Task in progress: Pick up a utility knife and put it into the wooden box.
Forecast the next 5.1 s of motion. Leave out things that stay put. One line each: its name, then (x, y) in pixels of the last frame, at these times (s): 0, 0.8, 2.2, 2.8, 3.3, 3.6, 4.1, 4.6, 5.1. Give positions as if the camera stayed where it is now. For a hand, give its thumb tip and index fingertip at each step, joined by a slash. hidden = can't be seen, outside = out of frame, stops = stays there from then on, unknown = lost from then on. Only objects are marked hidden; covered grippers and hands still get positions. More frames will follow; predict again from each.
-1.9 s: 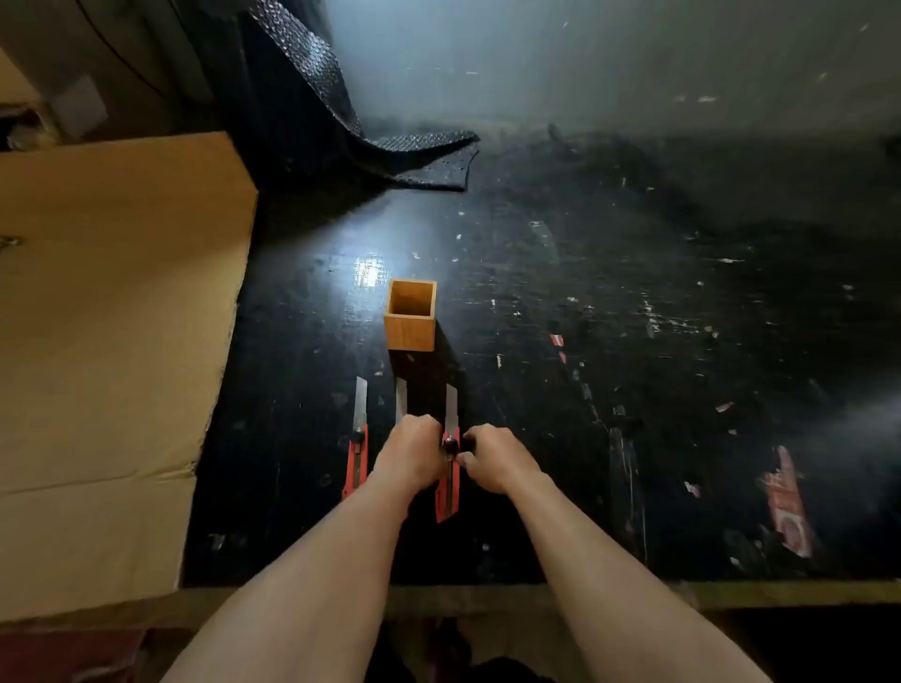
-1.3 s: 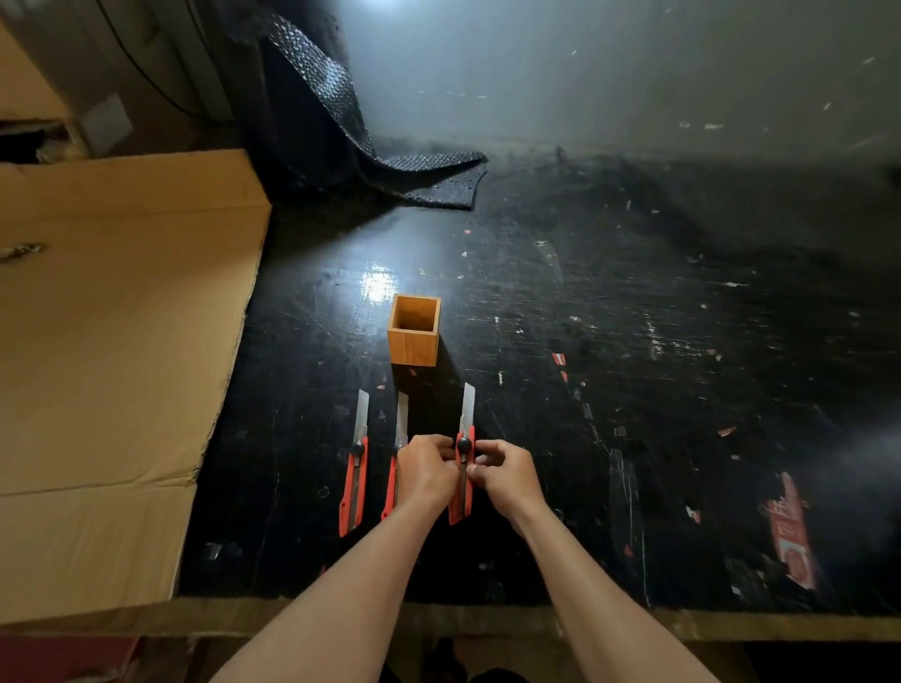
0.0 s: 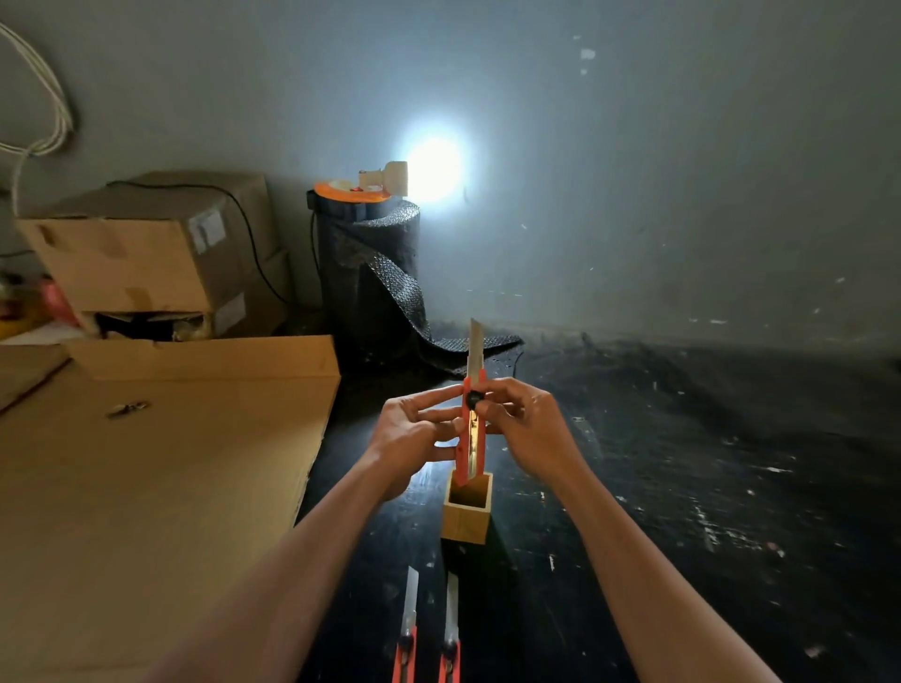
red utility knife: (472, 425) (470, 412) (476, 400) (478, 405) (483, 433) (478, 463) (475, 475) stops
left hand: (458, 429)/(466, 392) (461, 413)/(458, 380) (465, 404)/(468, 367) (467, 415)/(468, 379) (460, 467)/(450, 425) (477, 513)/(448, 453) (478, 512)/(453, 461) (477, 508)/(447, 458) (458, 564)/(447, 530)
right hand: (479, 399)/(471, 384) (471, 457)/(466, 432) (468, 436)/(475, 417) (473, 424)/(487, 397) (488, 422)/(488, 416) (481, 449)/(482, 448) (485, 465)/(480, 463) (485, 463)/(490, 454) (482, 547)/(485, 532)

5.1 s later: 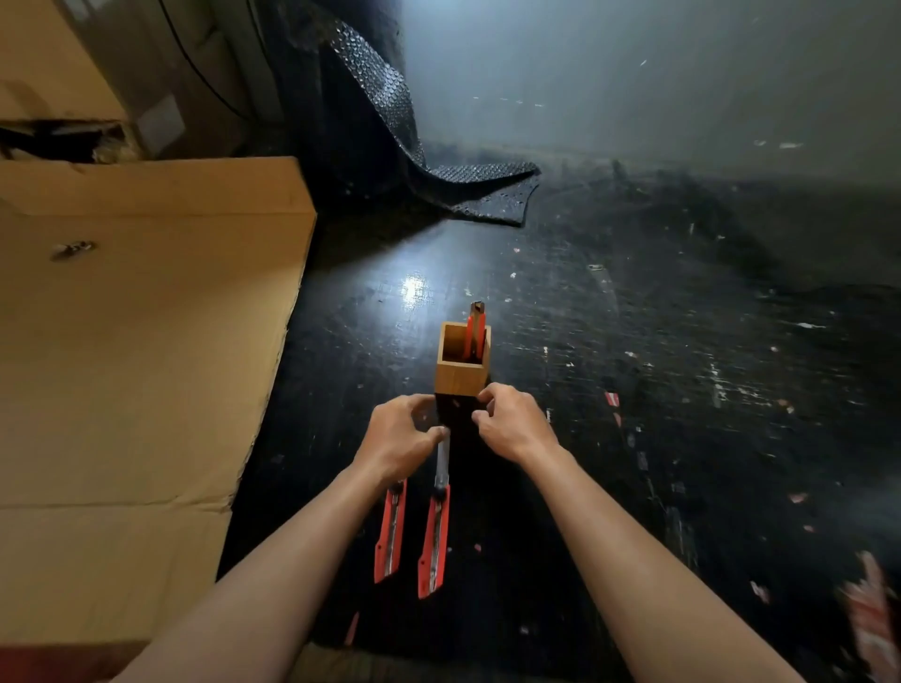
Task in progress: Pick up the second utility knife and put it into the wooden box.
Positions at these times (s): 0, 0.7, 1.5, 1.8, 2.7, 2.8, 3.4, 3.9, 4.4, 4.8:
red utility knife: (435, 535) (445, 539) (471, 386) (484, 336) (491, 313) (492, 312) (488, 285) stops
left hand: (448, 427)/(437, 392) (438, 512)/(443, 490) (464, 376)/(477, 346) (474, 325)/(478, 284) (479, 303)/(492, 257) (480, 301)/(493, 257) (476, 261)/(478, 221) stops
right hand: (474, 411)/(479, 394) (452, 513)/(449, 495) (481, 355)/(487, 337) (488, 296)/(502, 246) (501, 296)/(487, 271) (502, 299)/(488, 277) (491, 330)/(484, 295) (486, 322)/(497, 293) (484, 324)/(492, 290) (490, 327)/(490, 300)

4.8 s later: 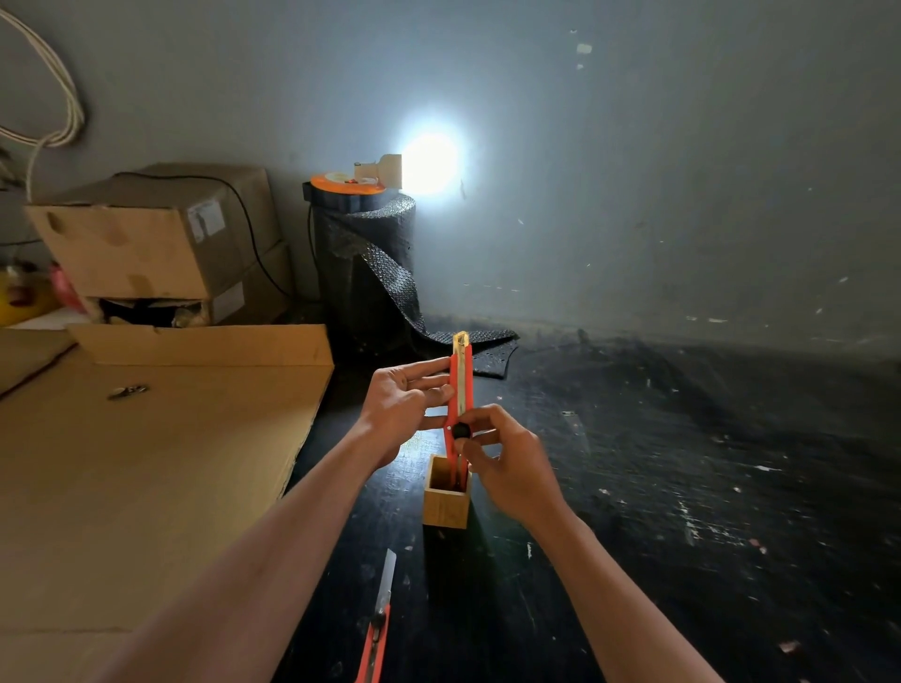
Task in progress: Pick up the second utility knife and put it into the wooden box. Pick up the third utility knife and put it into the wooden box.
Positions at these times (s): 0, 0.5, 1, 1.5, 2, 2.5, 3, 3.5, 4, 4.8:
red utility knife: (460, 407) (456, 414) (457, 422) (451, 449) (442, 462) (453, 477) (459, 482) stops
red utility knife: (373, 648) (373, 648) (373, 648) (373, 648) (373, 648) (373, 648) (373, 648) (370, 660) (394, 596) (457, 446)
left hand: (451, 393)/(453, 364) (447, 405)/(452, 375) (442, 415)/(441, 396) (450, 488)/(427, 452) (440, 489)/(433, 451) (437, 486)/(422, 457) (387, 551)/(383, 524) (373, 651)/(376, 626) (387, 592)/(395, 567) (440, 457)/(456, 416)
right hand: (459, 441)/(459, 421) (453, 431)/(465, 413) (455, 394)/(463, 392) (454, 423)/(459, 426) (449, 443)/(447, 445) (453, 438)/(455, 429) (415, 515)/(416, 506) (378, 643)/(378, 639) (398, 594)/(401, 568) (462, 413)/(463, 390)

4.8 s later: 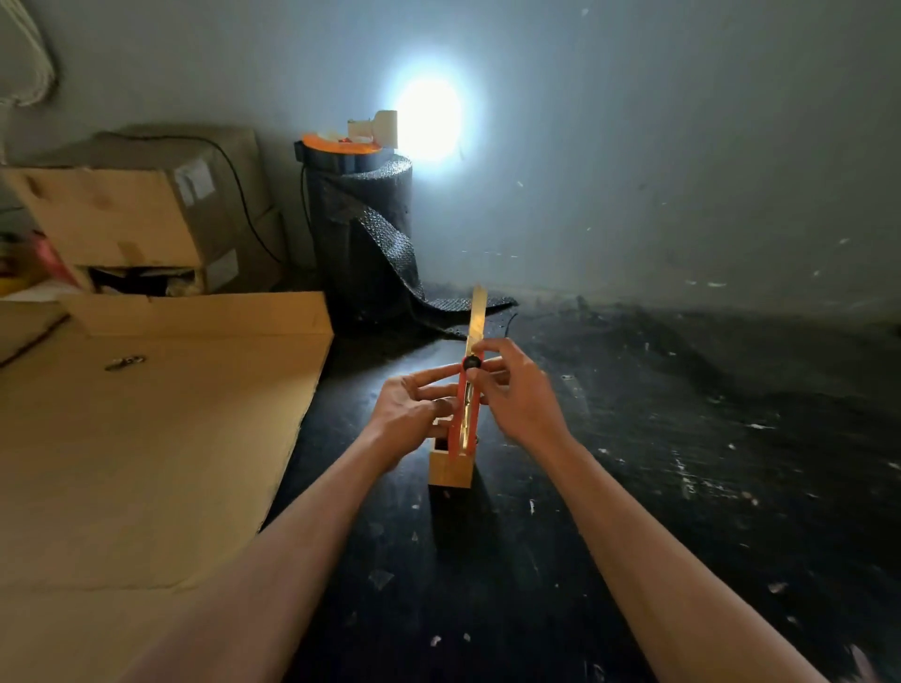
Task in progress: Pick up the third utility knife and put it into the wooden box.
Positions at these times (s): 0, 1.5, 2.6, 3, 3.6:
red utility knife: (466, 403) (470, 350) (473, 350) (471, 355) (472, 372)
left hand: (450, 414)/(464, 374) (461, 354)/(464, 322) (461, 356)/(462, 322) (457, 364)/(460, 331) (445, 403)/(437, 381)
right hand: (471, 370)/(471, 347) (467, 387)/(471, 368) (470, 384)/(471, 368) (463, 379)/(476, 369) (478, 365)/(478, 337)

